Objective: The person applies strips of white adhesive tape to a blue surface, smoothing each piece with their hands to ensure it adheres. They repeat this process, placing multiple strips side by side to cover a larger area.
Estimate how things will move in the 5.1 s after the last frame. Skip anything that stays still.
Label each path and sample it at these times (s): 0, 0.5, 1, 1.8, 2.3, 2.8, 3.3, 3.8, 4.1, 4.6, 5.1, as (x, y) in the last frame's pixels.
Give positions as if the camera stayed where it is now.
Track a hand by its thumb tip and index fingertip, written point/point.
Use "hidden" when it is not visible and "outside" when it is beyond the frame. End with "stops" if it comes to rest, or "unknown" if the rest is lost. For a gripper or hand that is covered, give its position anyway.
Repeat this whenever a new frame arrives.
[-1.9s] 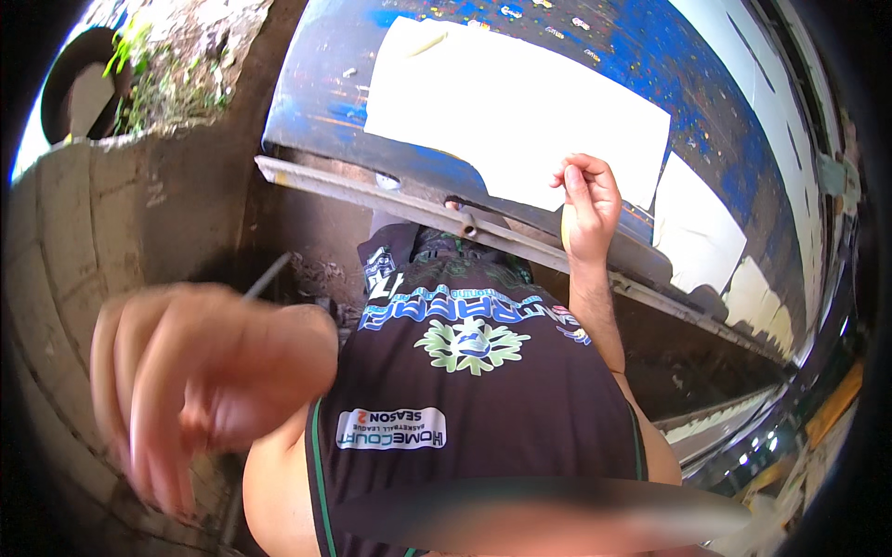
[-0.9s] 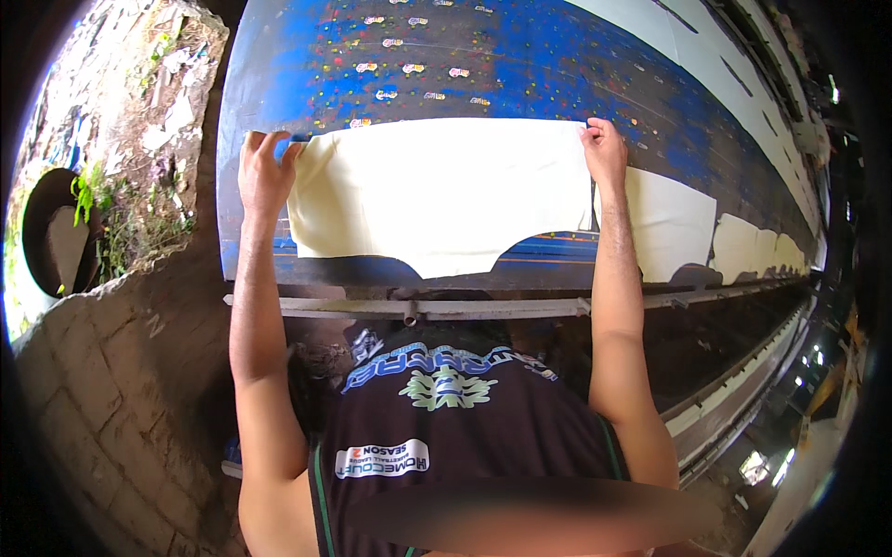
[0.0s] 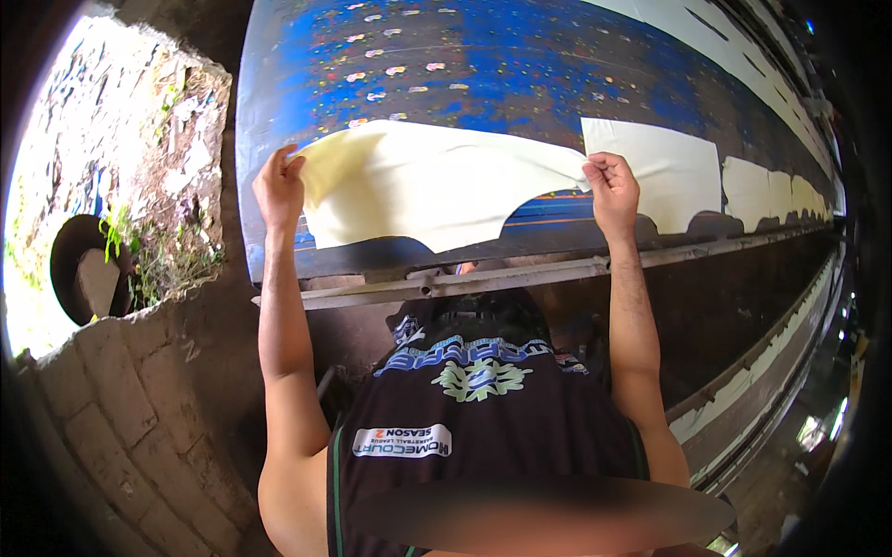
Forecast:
cream fabric panel: (439, 184) (566, 205) (596, 181) (662, 222) (549, 259) (477, 183) (470, 148) (483, 139) (477, 136) (484, 135) (482, 124)
left hand: (299, 159)/(294, 149) (329, 174)/(339, 168) (439, 140)/(440, 135) (412, 262)/(407, 262) (339, 267)/(344, 273) (316, 131)/(314, 130) (313, 108)/(310, 102) (316, 102)/(314, 96) (311, 108)/(311, 101) (350, 136)/(334, 106) (550, 130)/(547, 93)
right hand: (589, 165)/(592, 157) (711, 217)/(712, 211) (657, 178)/(658, 175) (708, 179)/(710, 174) (657, 158)/(657, 160) (607, 144)/(610, 118) (613, 128)/(614, 86) (614, 125)/(612, 82) (605, 119)/(601, 80) (580, 135)/(579, 90) (549, 160)/(564, 116)

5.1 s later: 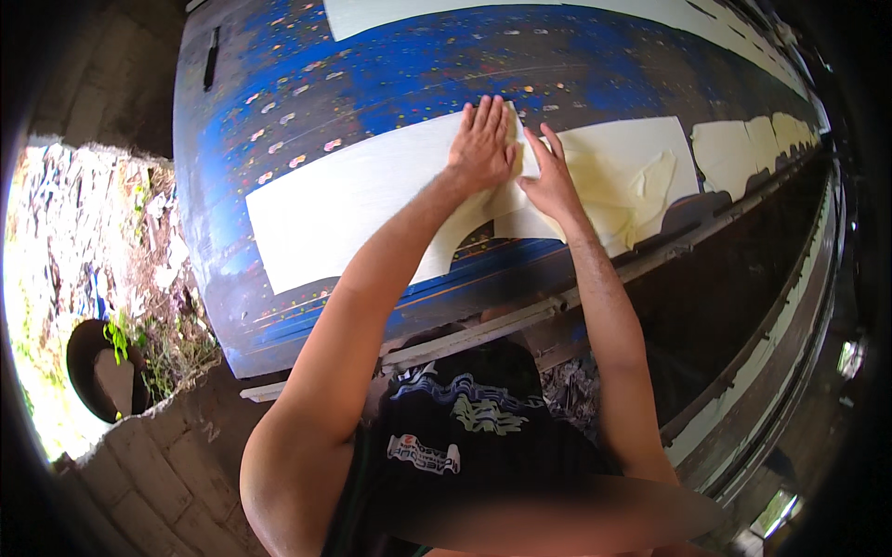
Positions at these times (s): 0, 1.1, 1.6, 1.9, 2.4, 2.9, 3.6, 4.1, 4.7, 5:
cream fabric panel: (602, 202) (602, 202) (576, 191) (567, 211) (544, 266) (541, 267) (406, 177) (402, 143) (390, 126) (390, 117)
left hand: (515, 146)/(503, 107) (520, 165)/(515, 157) (535, 147)/(539, 127) (448, 195)/(454, 186) (425, 310)/(424, 302) (291, 328)/(275, 318) (267, 181)/(253, 166) (267, 132)/(253, 115) (251, 123)/(240, 110) (252, 129)/(247, 106)
right hand: (521, 176)/(526, 127) (559, 190)/(568, 185) (616, 184)/(618, 188) (584, 162)/(589, 157) (513, 200)/(511, 215) (617, 177)/(609, 183) (550, 95)/(537, 86) (578, 68)/(566, 31) (557, 62)/(542, 21) (543, 71)/(526, 22)

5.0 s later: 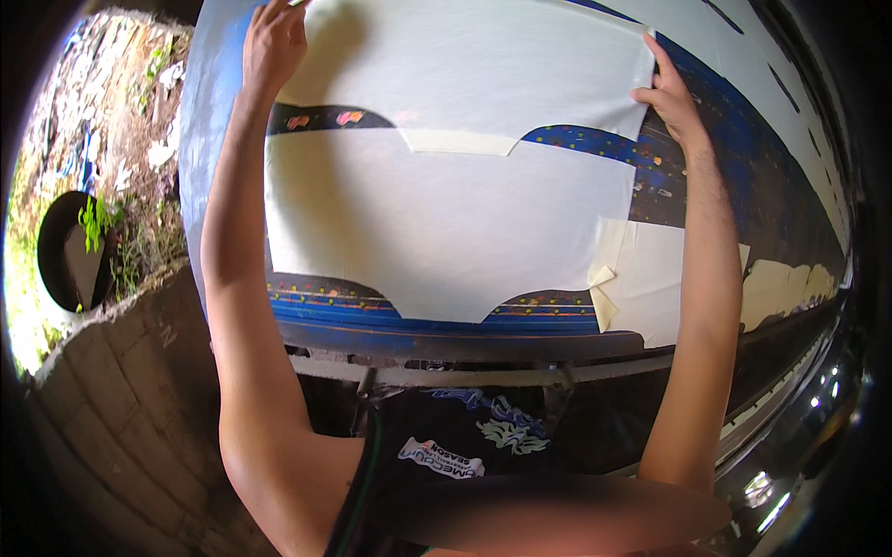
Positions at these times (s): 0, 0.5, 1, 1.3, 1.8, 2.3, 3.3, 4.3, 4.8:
cream fabric panel: (467, 72) (441, 66) (465, 67) stops
left hand: (307, 17)/outside (561, 67)/(546, 20) (605, 139)/(620, 93) (505, 48)/(476, 9) (377, 73)/(337, 56) (492, 40)/(477, 7) (552, 5)/(553, 0) (466, 67)/(454, 21) (400, 131)/(374, 96)
right hand: (632, 95)/(639, 40) (599, 102)/(610, 41) (601, 143)/(627, 80) (573, 138)/(573, 95) (560, 175)/(553, 143) (553, 247)/(553, 217) (514, 283)/(513, 260) (554, 245)/(549, 226) (629, 132)/(637, 116)

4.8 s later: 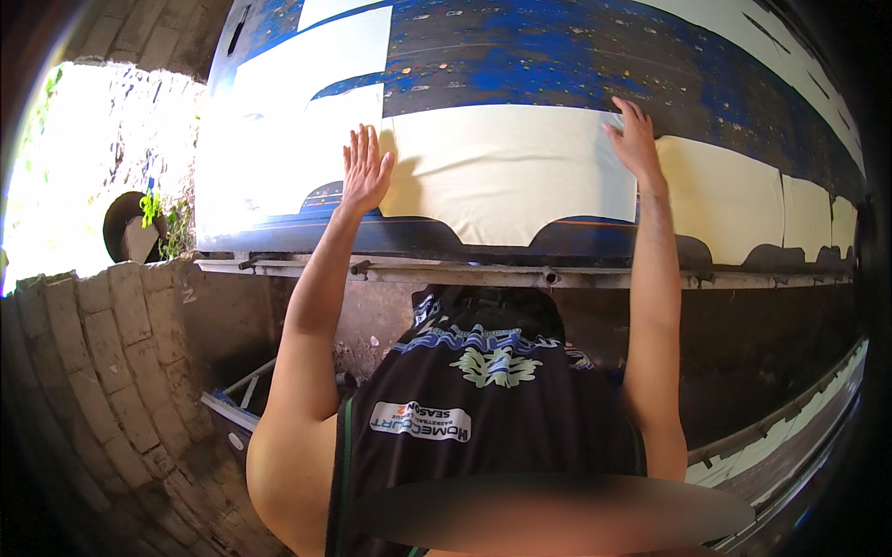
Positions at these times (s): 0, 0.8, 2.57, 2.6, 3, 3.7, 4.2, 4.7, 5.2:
cream fabric panel: (505, 170) (526, 216) (700, 246) (704, 248) (675, 270) (556, 167) (569, 140) (572, 142) (544, 146)
left hand: (390, 153)/(371, 127) (503, 165)/(502, 161) (554, 246)/(557, 239) (550, 249)/(555, 240) (410, 285)/(409, 279) (408, 114)/(404, 107) (412, 90)/(405, 80) (430, 124)/(452, 104) (449, 110)/(414, 87)
right hand: (609, 122)/(613, 104) (681, 206)/(682, 207) (742, 221)/(738, 217) (745, 220)/(740, 216) (750, 191)/(747, 191) (672, 160)/(679, 122) (672, 145)/(680, 106) (668, 145)/(669, 104) (646, 145)/(646, 97)

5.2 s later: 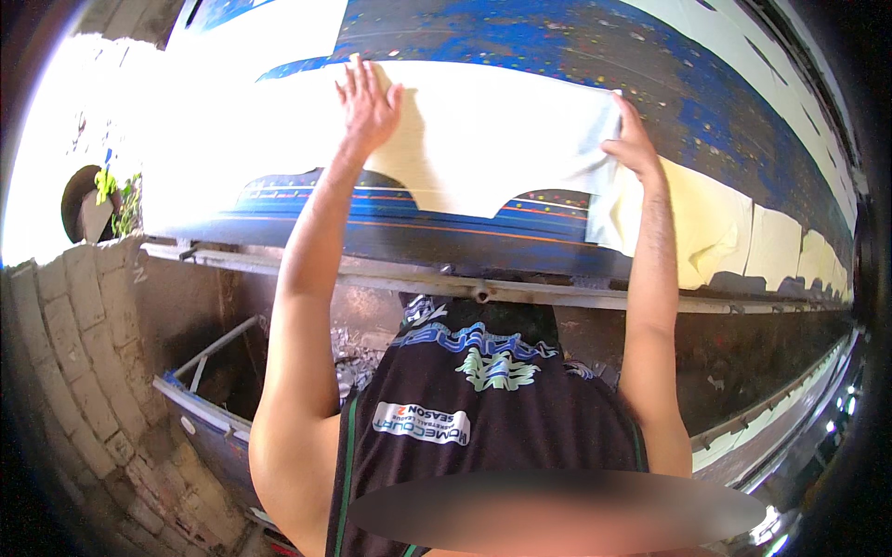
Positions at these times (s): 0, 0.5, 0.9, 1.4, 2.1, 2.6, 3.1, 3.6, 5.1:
cream fabric panel: (474, 136) (439, 120) stops
cream fabric panel: (697, 226) (697, 226) (697, 226) (697, 226) (703, 234) (651, 216) (609, 245) (488, 237) (500, 35)
left hand: (402, 87)/(370, 61) (579, 128)/(581, 90) (576, 166)/(585, 128) (493, 181)/(512, 139) (548, 211)/(558, 175) (543, 195)/(549, 196) (492, 246)/(463, 235) (288, 242)/(281, 237) (354, 2)/outside
right hand: (605, 142)/(614, 94) (575, 158)/(600, 112) (589, 197)/(609, 161) (630, 223)/(635, 220) (673, 211)/(674, 214) (570, 253)/(565, 228) (579, 189)/(576, 193) (632, 203)/(620, 205) (641, 78)/(637, 34)

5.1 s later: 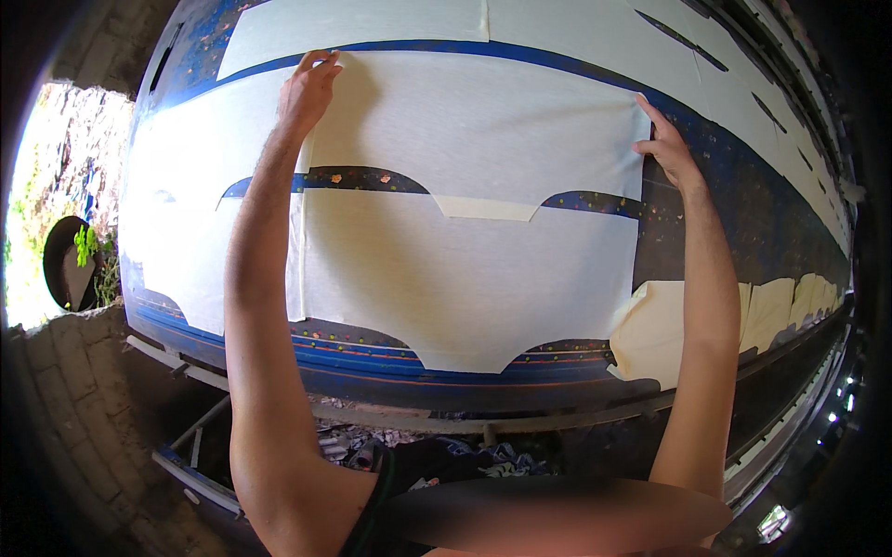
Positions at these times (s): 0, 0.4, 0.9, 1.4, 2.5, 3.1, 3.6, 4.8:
stack of cream fabric panels: (669, 331) (669, 331) (669, 331) (669, 331) (669, 331) (669, 331) (676, 318) (746, 364)
left hand: (334, 69)/(341, 52) (410, 127)/(402, 86) (547, 137)/(522, 85) (621, 171)/(613, 115) (535, 152)/(523, 108) (504, 202)/(505, 196) (499, 218)/(499, 212) (621, 357)/(609, 345)
right hand: (639, 151)/(636, 99) (639, 163)/(630, 108) (601, 174)/(615, 120) (620, 201)/(630, 154) (573, 358)/(570, 349) (603, 372)/(601, 372) (623, 325)/(619, 318) (736, 316)/(734, 312)

